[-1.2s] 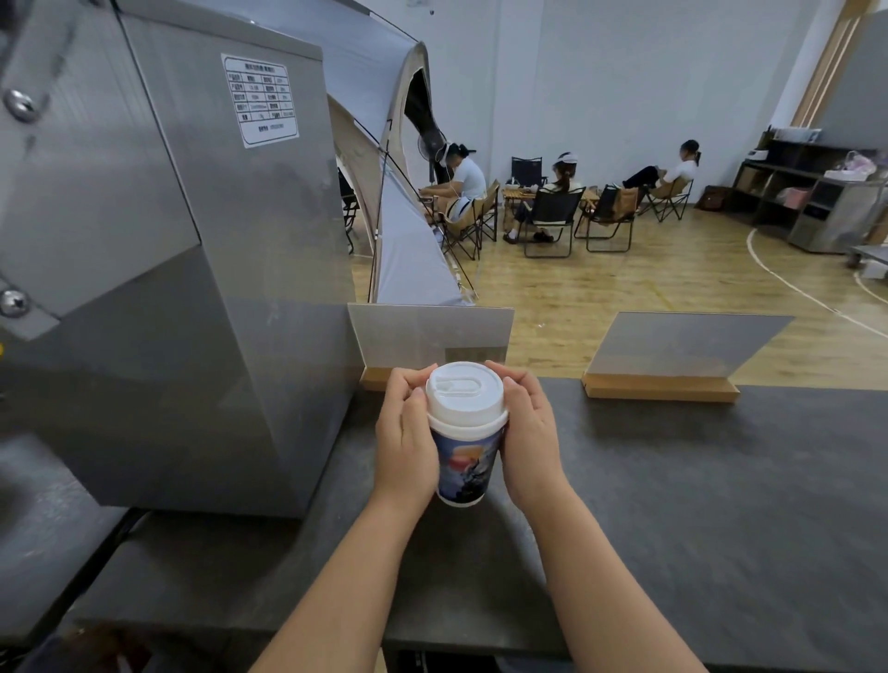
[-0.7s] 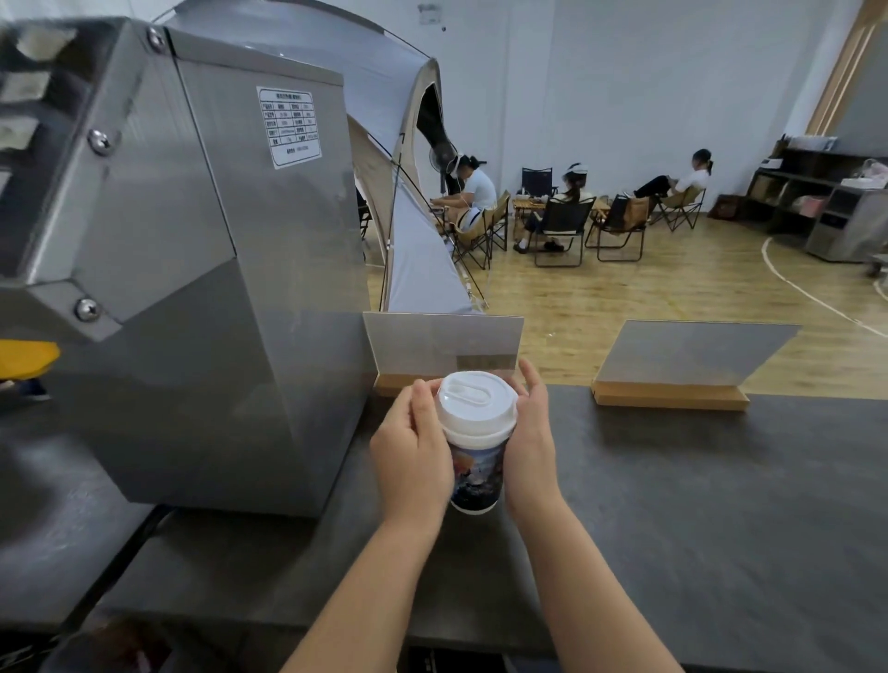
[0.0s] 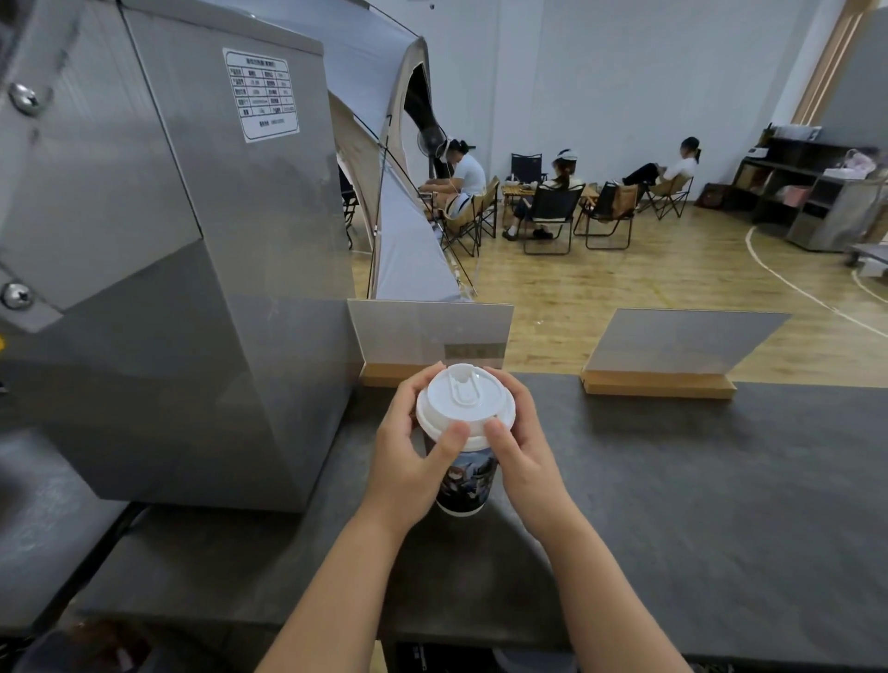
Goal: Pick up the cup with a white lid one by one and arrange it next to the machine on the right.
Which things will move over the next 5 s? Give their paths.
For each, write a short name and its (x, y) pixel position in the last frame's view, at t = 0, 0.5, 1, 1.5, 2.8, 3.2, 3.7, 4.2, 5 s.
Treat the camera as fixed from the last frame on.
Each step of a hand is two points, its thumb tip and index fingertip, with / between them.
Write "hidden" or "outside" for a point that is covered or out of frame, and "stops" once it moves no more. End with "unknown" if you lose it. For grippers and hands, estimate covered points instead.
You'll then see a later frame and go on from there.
blue illustrated cup with white lid: (465, 444) (463, 444) (468, 444) (465, 441) (473, 417) (475, 417) (477, 437) (468, 440) (468, 439)
left hand: (473, 417)/(447, 371) (430, 393)/(447, 384) (424, 393)/(442, 377) (431, 386)/(457, 384) (471, 437)/(435, 379) (450, 431)/(450, 388) (452, 424)/(451, 393) (463, 411)/(448, 370) (426, 385)/(458, 377)
right hand: (471, 416)/(479, 373) (492, 398)/(475, 383) (497, 383)/(469, 379) (494, 397)/(471, 403) (496, 403)/(503, 385) (476, 416)/(512, 371) (522, 416)/(503, 378) (479, 413)/(485, 370) (508, 403)/(499, 382)

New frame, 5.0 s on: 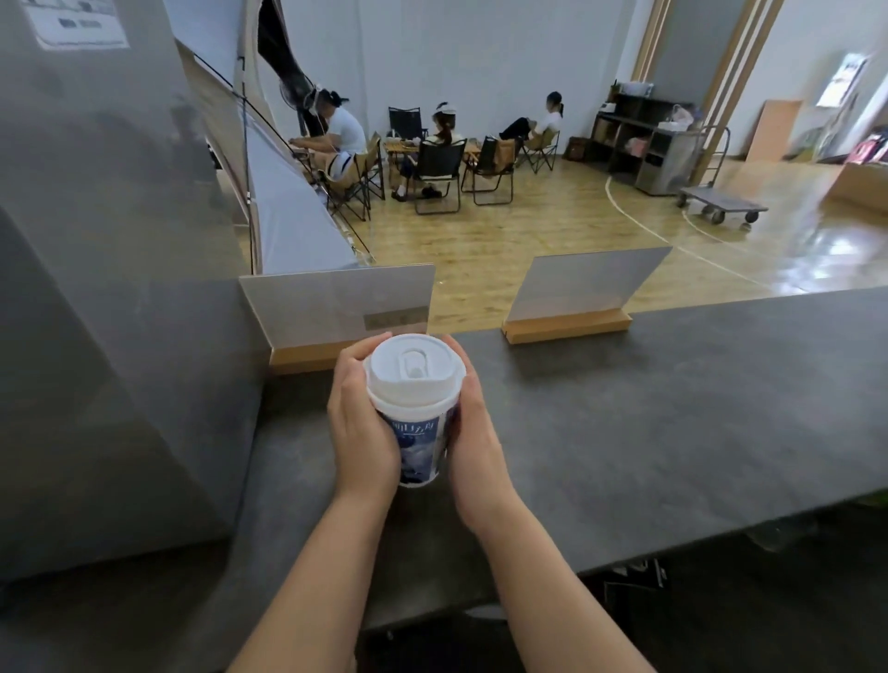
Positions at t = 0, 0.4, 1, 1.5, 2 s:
blue illustrated cup with white lid: (415, 411) (692, 459) outside outside outside
left hand: (360, 363)/(394, 348) (661, 387)/(648, 338) outside outside outside
right hand: (452, 367)/(434, 346) (752, 392)/(672, 395) outside outside outside

